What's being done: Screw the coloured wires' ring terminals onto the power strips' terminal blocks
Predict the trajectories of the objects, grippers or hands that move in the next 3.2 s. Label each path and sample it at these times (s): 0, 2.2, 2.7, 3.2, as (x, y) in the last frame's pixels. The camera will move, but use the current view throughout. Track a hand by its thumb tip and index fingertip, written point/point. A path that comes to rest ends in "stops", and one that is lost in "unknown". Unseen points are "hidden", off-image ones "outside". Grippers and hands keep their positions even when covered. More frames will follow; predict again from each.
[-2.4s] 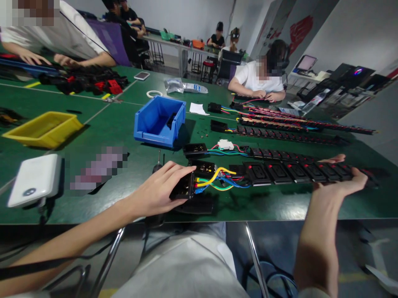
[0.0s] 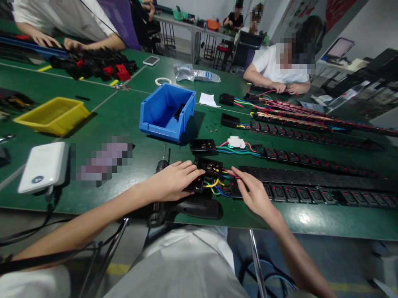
plain black power strip with terminal block: (292, 178) (297, 174) (294, 164) (295, 162)
left hand: (193, 190)/(205, 174) (221, 177)/(227, 155) (224, 162)/(227, 146) (225, 140)/(225, 134)

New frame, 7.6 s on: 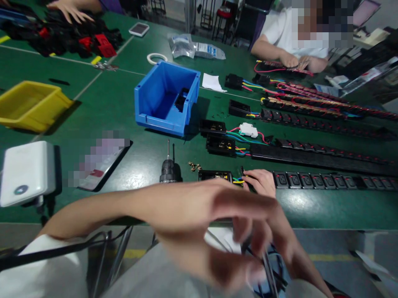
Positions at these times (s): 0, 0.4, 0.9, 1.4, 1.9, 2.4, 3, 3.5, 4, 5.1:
left hand: (261, 277)/(276, 246) (212, 192)/(216, 174) (215, 192)/(220, 175) (200, 162)/(205, 161) (196, 169)/(202, 166) (203, 161)/(203, 163) (220, 172)/(216, 169) (230, 182)/(229, 179) (230, 185)/(232, 182) (228, 185)/(228, 188)

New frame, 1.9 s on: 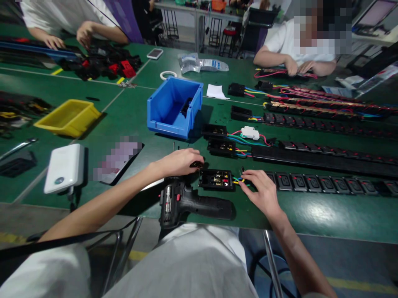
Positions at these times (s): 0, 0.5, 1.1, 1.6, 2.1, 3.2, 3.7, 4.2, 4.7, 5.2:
left hand: (197, 167)/(203, 166) (203, 160)/(204, 162) (217, 168)/(214, 167) (227, 179)/(227, 177) (228, 182)/(230, 180) (225, 182)/(225, 185) (226, 179)/(225, 180) (212, 179)/(210, 179) stops

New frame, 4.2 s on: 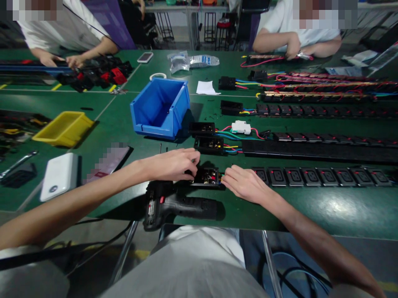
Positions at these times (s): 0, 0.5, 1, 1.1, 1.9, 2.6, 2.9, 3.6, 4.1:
small brass screw: hidden hidden hidden hidden (209, 159) (206, 167) (205, 166) (207, 172) hidden
left hand: (194, 178)/(194, 179) (193, 179)/(196, 179) (195, 177)/(193, 180) (197, 176)/(195, 180) (207, 159)/(207, 156) (209, 174)/(207, 168) (208, 171)/(210, 166) (208, 173)/(211, 171) (210, 178)/(213, 178)

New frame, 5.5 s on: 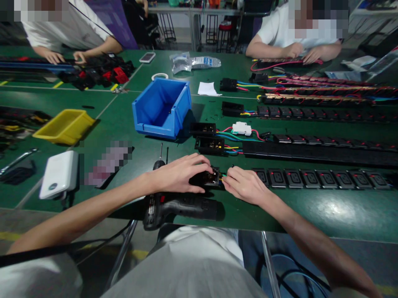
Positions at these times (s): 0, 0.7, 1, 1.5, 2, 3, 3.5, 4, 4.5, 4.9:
black power strip with red-marked sockets: (297, 178) (291, 177) (290, 175) (291, 176) (291, 176) (292, 176) (292, 176) (287, 173) (281, 171) (282, 169)
left hand: (205, 191)/(212, 174) (204, 188)/(212, 176) (202, 188)/(212, 176) (203, 190)/(211, 178) (207, 187)/(213, 179) (206, 190)/(210, 182) (207, 190)/(208, 182) (206, 190)/(209, 179) stops

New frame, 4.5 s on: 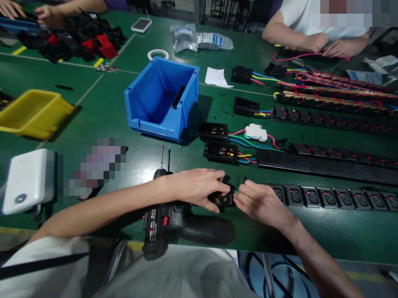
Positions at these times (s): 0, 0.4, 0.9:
right hand: (237, 198)/(242, 202) (238, 197)/(237, 196) (243, 196)/(242, 196)

